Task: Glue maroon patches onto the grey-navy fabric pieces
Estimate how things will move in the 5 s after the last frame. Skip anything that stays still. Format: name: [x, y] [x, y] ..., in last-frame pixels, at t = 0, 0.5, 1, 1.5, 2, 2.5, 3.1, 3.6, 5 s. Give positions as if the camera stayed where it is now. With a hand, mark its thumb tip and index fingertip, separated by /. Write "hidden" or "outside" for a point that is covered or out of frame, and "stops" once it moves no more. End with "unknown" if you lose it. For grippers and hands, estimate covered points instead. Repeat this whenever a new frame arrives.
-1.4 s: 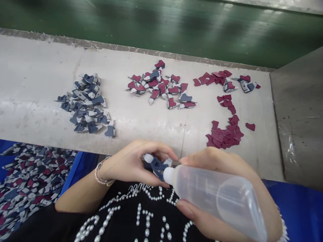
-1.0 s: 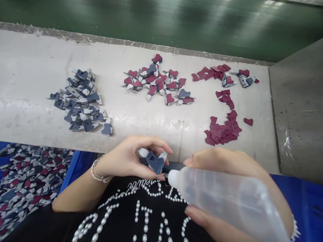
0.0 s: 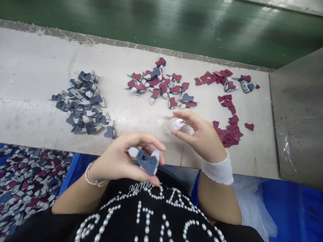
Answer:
grey-navy fabric piece: [146, 161] [151, 157] [161, 154] [166, 154] [168, 149] [166, 151] [167, 153] [167, 156] [175, 169]
maroon patch: hidden [208, 143] [209, 140] [210, 140] [186, 165] [170, 156] [169, 157] [169, 158] [173, 175]
left hand: [157, 184]/[163, 151] [162, 184]/[166, 146] [170, 171]/[162, 152] [175, 168]/[167, 151] [174, 161]/[167, 148] [169, 161]/[167, 150] [168, 165]/[169, 156] [171, 169]/[168, 157] [173, 183]/[184, 172]
right hand: [176, 130]/[176, 114] [205, 144]/[204, 140] [206, 141]/[208, 136] [206, 141]/[207, 142] [188, 168]/[186, 164] [175, 154]/[182, 159] [175, 153]/[182, 158] [173, 159]/[172, 165] [184, 173]/[179, 178]

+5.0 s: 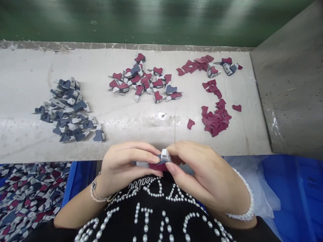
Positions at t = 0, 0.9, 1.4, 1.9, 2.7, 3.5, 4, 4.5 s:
translucent glue bottle: [161, 118] [161, 118] [161, 118] [161, 118] [161, 118] [158, 119] [180, 124] [210, 126]
grey-navy fabric piece: [159, 160] [155, 153] [157, 159] [160, 151] [131, 128] [121, 79] hidden hidden
maroon patch: [158, 166] hidden hidden [161, 156] [129, 127] hidden hidden hidden
grey-navy fabric piece: [99, 135] [99, 135] [99, 135] [99, 135] [99, 135] [99, 135] [104, 132] [149, 128]
left hand: [161, 174]/[164, 160] [156, 159]/[160, 149] [160, 163]/[166, 155] [161, 160]/[171, 159] [134, 132]/[139, 134] [132, 88]/[121, 88] [110, 132]/[111, 123] [145, 126]/[146, 119]
right hand: [168, 162]/[166, 168] [160, 158]/[162, 162] [163, 160]/[168, 167] [162, 153]/[162, 156] unknown

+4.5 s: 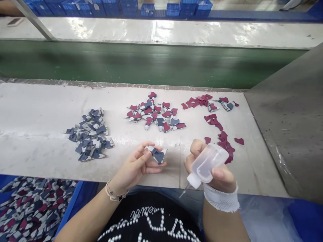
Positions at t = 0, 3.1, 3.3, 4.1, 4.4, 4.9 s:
translucent glue bottle: [208, 163] hidden [173, 155] [181, 182] [182, 185] [185, 184]
grey-navy fabric piece: [157, 155] [139, 155] [132, 156] [150, 169] [152, 168] [154, 168]
left hand: [154, 153]/[155, 146] [151, 178]/[142, 152] [145, 165]/[137, 153] [160, 179]/[153, 162] stops

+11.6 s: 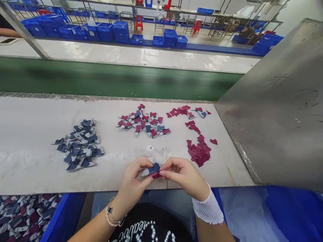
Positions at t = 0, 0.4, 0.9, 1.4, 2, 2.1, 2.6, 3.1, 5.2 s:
grey-navy fabric piece: [152, 169] [154, 169] [154, 169] [156, 171] [156, 174] [157, 175] [159, 170] [157, 183] hidden
left hand: [153, 173]/[151, 168] [158, 175]/[155, 168] [158, 176]/[155, 169] [159, 180]/[157, 173] [160, 184]/[157, 175] [160, 185]/[158, 175] [158, 177]/[156, 167] [161, 185]/[158, 188] unknown
right hand: [158, 172]/[161, 172] [158, 167]/[163, 168] [158, 166]/[162, 165] [159, 168]/[159, 171] [162, 170]/[159, 173] [163, 172]/[160, 173] [160, 173]/[157, 171] [168, 186]/[156, 175] unknown

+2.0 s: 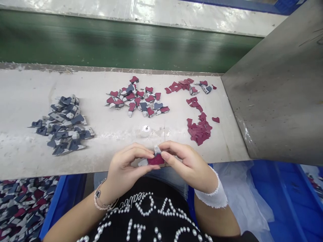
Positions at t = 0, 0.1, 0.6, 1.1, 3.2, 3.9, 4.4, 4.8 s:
translucent glue bottle: [146, 131] [146, 131] [146, 131] [146, 131] [146, 131] [146, 131] [146, 131] [154, 128]
grey-navy fabric piece: [152, 157] [154, 158] [156, 152] [154, 166] hidden hidden hidden hidden
grey-navy fabric piece: [87, 134] [87, 134] [87, 134] [87, 134] hidden hidden hidden [103, 134]
left hand: [157, 167]/[155, 158] [157, 168]/[155, 159] [155, 159]/[153, 149] [158, 168]/[155, 172] unknown
right hand: [160, 153]/[157, 155] [161, 155]/[157, 156] [157, 155]/[154, 153] [166, 169]/[153, 158] unknown

